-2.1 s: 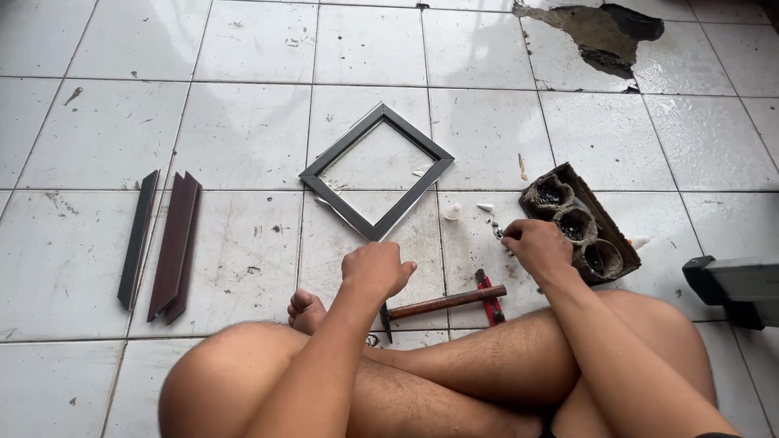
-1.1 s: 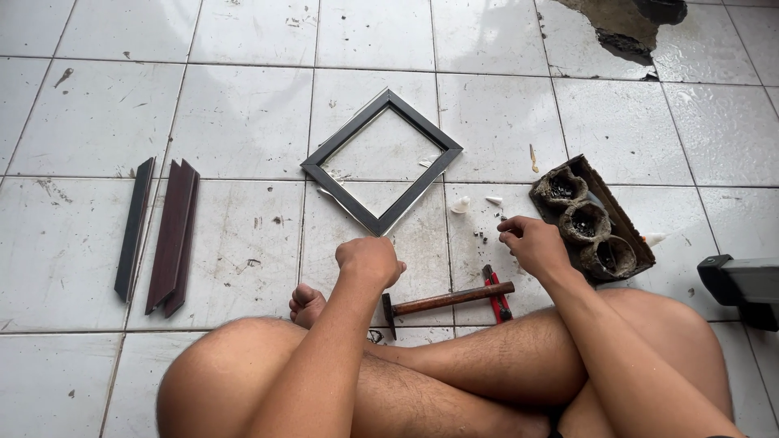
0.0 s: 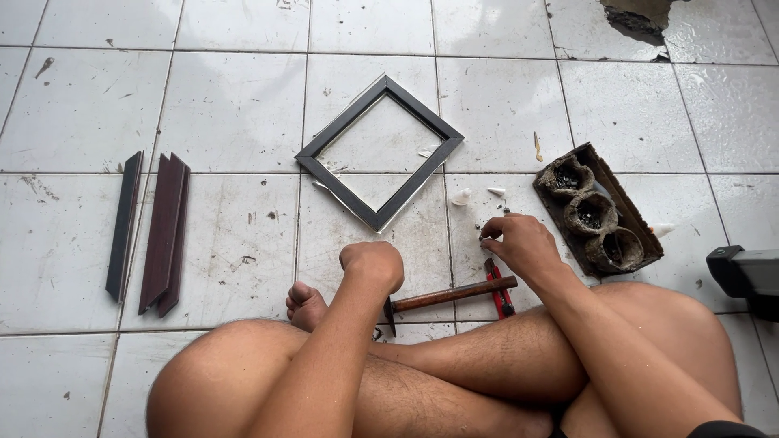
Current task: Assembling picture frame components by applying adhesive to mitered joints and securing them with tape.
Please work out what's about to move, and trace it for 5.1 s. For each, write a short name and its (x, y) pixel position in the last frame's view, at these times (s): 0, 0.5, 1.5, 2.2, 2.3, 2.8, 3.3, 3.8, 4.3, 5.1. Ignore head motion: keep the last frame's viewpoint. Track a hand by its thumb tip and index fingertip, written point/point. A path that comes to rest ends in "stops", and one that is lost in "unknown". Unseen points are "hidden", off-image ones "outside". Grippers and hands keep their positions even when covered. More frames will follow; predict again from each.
small wooden-handled hammer: (446, 296) (446, 296) (446, 296) (446, 296) (446, 296) (446, 296) (446, 296) (458, 261) (416, 245) (416, 245)
tiny metal V-nail: (483, 237) (434, 233) (370, 221) stops
left hand: (378, 276)/(376, 277) (373, 276)/(373, 238) (370, 273)/(374, 234) (375, 278)/(376, 235) (374, 276)/(375, 233) (374, 272)/(375, 233) (373, 278)/(372, 235) (365, 269)/(368, 231) (359, 273)/(369, 234) (358, 273)/(367, 235)
right hand: (488, 245)/(484, 240) (438, 234)/(440, 238) (378, 222)/(377, 217) (373, 222)/(371, 218) (378, 223)/(377, 217) (378, 224)/(375, 218) (392, 229)/(392, 224) (423, 272)/(428, 270) (406, 241)/(380, 208) (401, 241)/(378, 213)

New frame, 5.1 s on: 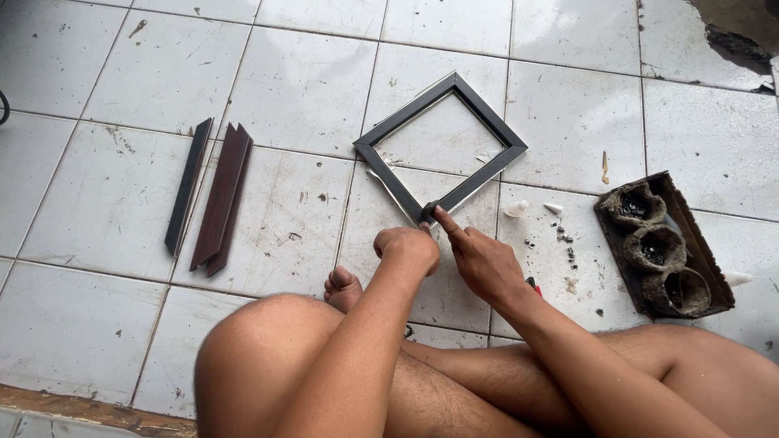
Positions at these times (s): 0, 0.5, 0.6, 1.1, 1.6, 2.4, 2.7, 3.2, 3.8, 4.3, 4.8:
small wooden-handled hammer: (469, 245) (470, 241) (470, 246) (467, 244) (467, 245) (477, 248) (485, 281) (479, 295) stops
tiny metal V-nail: hidden hidden hidden hidden hidden hidden hidden (530, 235) (461, 220) (429, 216) (426, 220)
left hand: (406, 263)/(418, 227) (404, 261)/(420, 227) (404, 261)/(418, 229) (406, 263)/(420, 229) (405, 259)/(419, 227) (404, 257)/(419, 226) (418, 251)/(424, 222) (440, 260)/(417, 260) (414, 264)/(422, 228) stops
right hand: (456, 238)/(437, 207) (458, 235)/(442, 202) (457, 240)/(437, 207) (455, 238)/(441, 204) (455, 238)/(438, 204) (465, 241)/(454, 208) (461, 277)/(467, 284) (540, 241)/(541, 238) (464, 228)/(465, 214) (434, 220)/(423, 198) (431, 224)/(432, 180)

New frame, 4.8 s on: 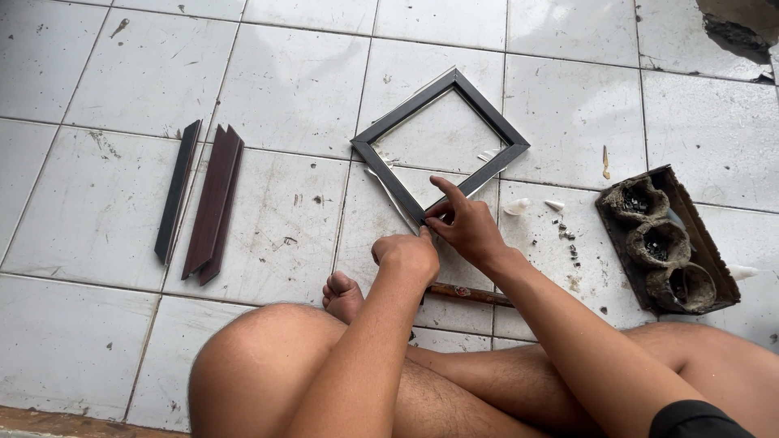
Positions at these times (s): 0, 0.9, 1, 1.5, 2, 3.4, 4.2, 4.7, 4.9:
small wooden-handled hammer: (478, 296) (507, 254) (506, 253) (504, 252) (504, 253) (470, 249) (469, 251) (473, 253) (479, 258)
left hand: (412, 266)/(420, 230) (393, 254)/(406, 217) (393, 253)/(406, 215) (399, 253)/(411, 219) (399, 254)/(410, 217) (398, 268)/(416, 231) stops
right hand: (431, 222)/(432, 177) (484, 256)/(483, 249) (483, 255)/(483, 249) (481, 252)/(479, 247) (480, 253)/(480, 247) (453, 236)/(438, 203) (453, 239)/(437, 208) (452, 237)/(438, 206) (458, 245)/(459, 239)

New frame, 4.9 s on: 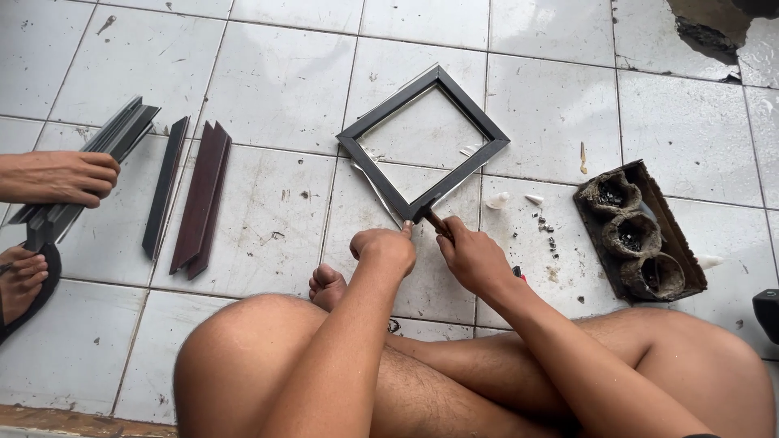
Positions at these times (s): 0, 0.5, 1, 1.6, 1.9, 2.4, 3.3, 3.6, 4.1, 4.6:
dark gray and cream picture frame: (422, 145) (430, 134) (452, 79) (360, 112) (358, 130) (388, 139) (387, 138) (389, 137) (392, 147) (386, 145)
small wooden-handled hammer: (459, 243) (460, 295) stops
left hand: (386, 262)/(406, 226) (369, 137)/(359, 125) (287, 129)/(273, 132) (344, 140)/(355, 146) (350, 157)/(361, 162) (372, 170)/(381, 174) (374, 171)/(382, 175) (376, 171)/(384, 175) (395, 220)/(391, 223) (424, 246)/(410, 242)
right hand: (444, 238)/(445, 233) (385, 196)/(393, 165) (468, 153)/(459, 143) (424, 223)/(440, 195) (405, 266)/(392, 239) (442, 180)/(440, 183) (426, 207)/(422, 224) (428, 186)/(427, 192) (425, 200)/(424, 223) (524, 231)/(524, 227)

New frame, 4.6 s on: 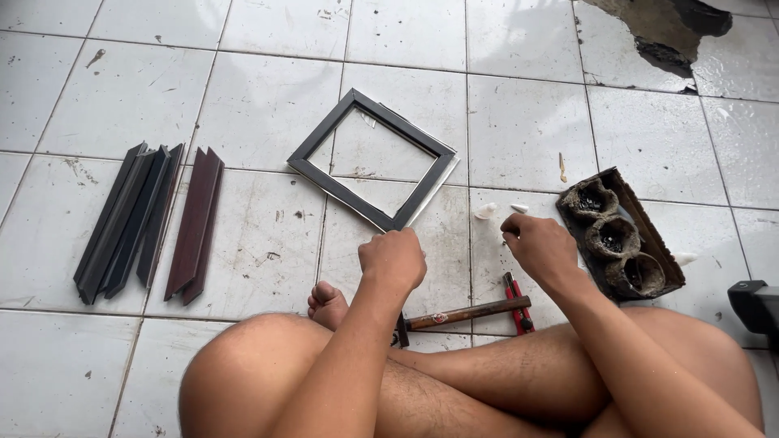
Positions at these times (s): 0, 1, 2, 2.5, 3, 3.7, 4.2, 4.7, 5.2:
small wooden-handled hammer: (461, 314) (461, 314) (478, 251) (438, 247) stops
tiny metal V-nail: (504, 232) (398, 219) (397, 221) hidden hidden hidden hidden hidden hidden
left hand: (417, 255)/(403, 253) (399, 264)/(395, 232) (392, 269)/(396, 237) (393, 268)/(395, 238) (393, 270)/(394, 238) (393, 269)/(392, 238) (393, 268)/(392, 238) (397, 264)/(393, 239) (396, 262)/(394, 236)
right hand: (511, 236)/(511, 232) (401, 221)/(399, 216) (461, 252)/(463, 244) (432, 243)/(417, 217) (432, 245)/(415, 213) stops

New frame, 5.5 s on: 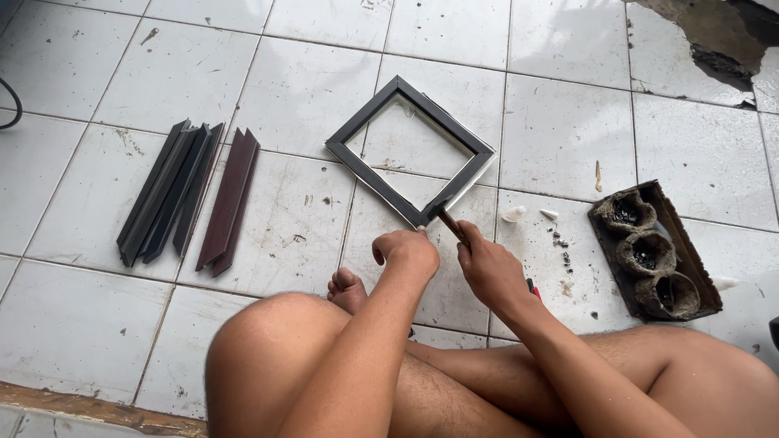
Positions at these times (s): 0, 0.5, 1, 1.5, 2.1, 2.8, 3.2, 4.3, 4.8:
dark gray and cream picture frame: (410, 151) (405, 148) (496, 89) (517, 137) (543, 137) (530, 144) (542, 133) (501, 163) (493, 177)
small wooden-handled hammer: (473, 249) (476, 308) stops
left hand: (413, 260)/(417, 233) (441, 194)/(433, 168) (468, 156)/(455, 114) (465, 196)/(449, 161) (484, 187)/(466, 158) (486, 191)/(442, 198) (517, 222)/(498, 231) (422, 179)/(436, 213) (416, 194)/(434, 217)
right hand: (464, 247)/(460, 231) (446, 308)/(446, 288) (481, 273)/(451, 263) (508, 240)/(507, 258) (537, 210)/(527, 211) (532, 210)/(523, 205) (529, 208)/(519, 205) (525, 213)/(519, 212) (519, 221)/(516, 218)

